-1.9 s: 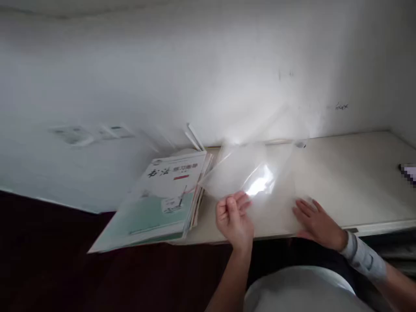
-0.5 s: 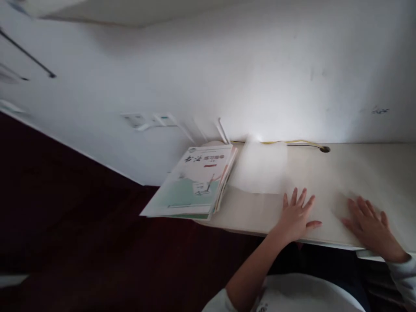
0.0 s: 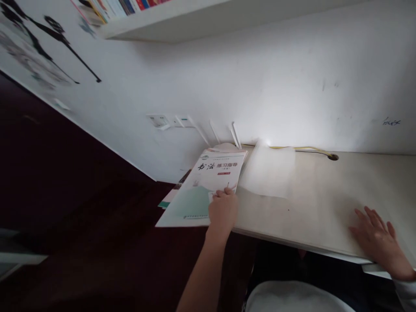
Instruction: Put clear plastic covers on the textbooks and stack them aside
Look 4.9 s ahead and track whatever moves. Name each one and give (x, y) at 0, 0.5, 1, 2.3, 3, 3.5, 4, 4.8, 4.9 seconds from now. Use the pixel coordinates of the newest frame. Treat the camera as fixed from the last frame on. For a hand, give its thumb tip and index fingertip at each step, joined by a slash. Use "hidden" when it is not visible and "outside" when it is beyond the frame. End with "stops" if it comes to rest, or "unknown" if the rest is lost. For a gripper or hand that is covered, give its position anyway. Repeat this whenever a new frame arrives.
white and green calligraphy textbook: (205, 186) (251, 191) (292, 195) (293, 195) (292, 197) (293, 198) (319, 191) (312, 197) (313, 197)
right hand: (355, 230)/(356, 211) (332, 231)/(339, 202) (313, 211)/(314, 198) (310, 229)/(310, 219) (296, 235)/(296, 220) (305, 222)/(303, 227) (371, 199)/(360, 207) (349, 199)/(359, 189) (349, 199)/(358, 189)

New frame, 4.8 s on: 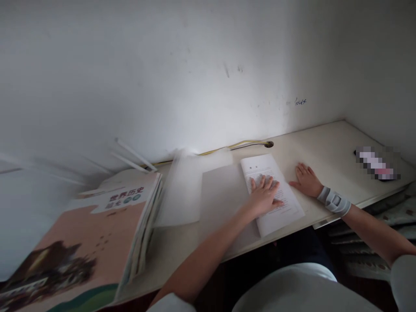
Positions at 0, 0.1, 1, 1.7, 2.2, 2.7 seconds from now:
white and green calligraphy textbook: (255, 198) (256, 197) hidden (255, 198) (253, 195) (264, 199)
right hand: (291, 181)/(296, 167) (291, 181)/(295, 168) (299, 184)/(299, 174) (304, 176)/(300, 179) (306, 172)/(303, 173) (300, 178)/(299, 171)

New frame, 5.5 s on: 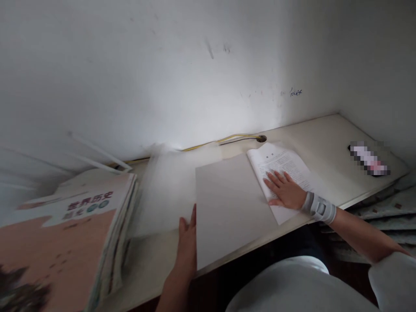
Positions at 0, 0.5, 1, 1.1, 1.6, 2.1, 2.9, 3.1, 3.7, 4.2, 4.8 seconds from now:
white and green calligraphy textbook: (260, 195) (261, 198) (263, 196) (263, 194) (263, 194) (268, 189) (252, 199) (247, 197) (239, 207) (237, 207) (275, 178)
clear plastic book cover: (276, 188) (272, 192) (274, 191) (273, 190) (272, 189) (275, 187) (258, 195) (249, 195) (238, 207) (234, 207) (268, 182)
left hand: (209, 221)/(201, 205) (200, 229)/(202, 209) (193, 231)/(204, 208) (195, 230)/(205, 208) (203, 217)/(203, 198) (282, 192)/(272, 173) (201, 186)/(225, 179) (185, 195)/(208, 188) (205, 224)/(198, 205) (209, 223)/(214, 220) (273, 161)/(262, 173)
right hand: (267, 204)/(264, 181) (276, 209)/(276, 185) (283, 205)/(282, 184) (283, 204)/(281, 183) (310, 180)/(306, 168) (316, 178)/(313, 167) (260, 195)/(254, 176) (245, 209)/(238, 185) (234, 224)/(225, 201) (226, 211)/(226, 196) (284, 153)/(269, 165)

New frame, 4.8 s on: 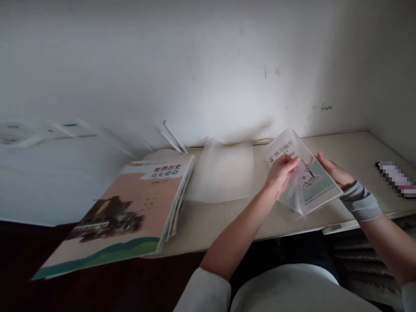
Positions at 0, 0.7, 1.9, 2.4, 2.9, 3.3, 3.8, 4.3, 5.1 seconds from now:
white and green calligraphy textbook: (302, 173) (303, 182) (305, 181) (306, 179) (305, 178) (305, 178) (306, 179) (294, 184) (288, 183)
clear plastic book cover: (296, 176) (303, 182) (306, 181) (301, 171) (295, 174) (295, 175) (287, 180) (265, 189) (260, 189)
left hand: (305, 155)/(294, 165) (255, 182)/(251, 171) (295, 202)/(287, 182) (304, 181)/(302, 185) (308, 173)/(304, 177) (310, 168)/(305, 174) (288, 169)/(285, 165) (251, 180)/(243, 170) (253, 182)/(252, 171)
right hand: (314, 152)/(298, 162) (305, 173)/(306, 160) (318, 174)/(321, 169) (319, 166)/(307, 161) (309, 174)/(303, 164) (306, 181)/(305, 164) (298, 165)/(297, 149) (267, 176)/(267, 161) (266, 205)/(254, 185)

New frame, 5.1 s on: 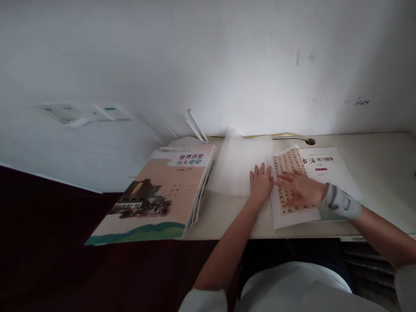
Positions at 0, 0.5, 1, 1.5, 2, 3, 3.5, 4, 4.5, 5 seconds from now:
white and green calligraphy textbook: (312, 185) (312, 184) (313, 182) (312, 182) (311, 183) (310, 183) (309, 184) (310, 184) (307, 174) (303, 174)
clear plastic book cover: (280, 187) (278, 188) (276, 185) (276, 184) (274, 184) (272, 184) (270, 185) (266, 185) (264, 173) (264, 174)
left hand: (271, 177)/(270, 167) (268, 178)/(268, 166) (267, 202)/(269, 188) (270, 206)/(272, 191) (268, 206)/(269, 192) (270, 179)/(271, 171) (268, 189)/(270, 176) (274, 188)/(275, 176) (238, 200)/(233, 192) (237, 197)/(235, 190)
right hand: (285, 204)/(273, 182) (292, 208)/(281, 203) (285, 218)/(279, 210) (282, 215)/(275, 207) (275, 224)/(270, 216) (287, 159)/(289, 151) (292, 220)/(283, 208) (281, 221)/(271, 211) (297, 178)/(293, 163) (284, 172)/(289, 155)

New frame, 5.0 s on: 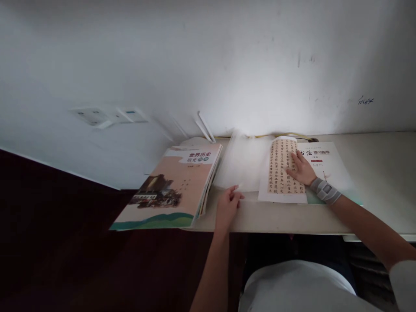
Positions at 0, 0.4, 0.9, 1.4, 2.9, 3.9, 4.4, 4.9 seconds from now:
white and green calligraphy textbook: (306, 172) (305, 173) (302, 173) (303, 178) (297, 181) (302, 180) (305, 176) (314, 172)
clear plastic book cover: (266, 172) (268, 173) (268, 172) (267, 179) (259, 184) (263, 188) (286, 181) (308, 174)
left hand: (240, 192)/(239, 187) (252, 183)/(250, 171) (301, 204)/(305, 188) (290, 207)/(296, 196) (278, 213)/(283, 202) (246, 191)/(247, 182) unknown
right hand: (286, 170)/(291, 153) (288, 170)/(289, 159) (277, 138)/(281, 141) (277, 142)/(279, 146) (268, 146)/(269, 149) (285, 163)/(286, 150) (292, 154)/(290, 145) (326, 135)/(308, 131)

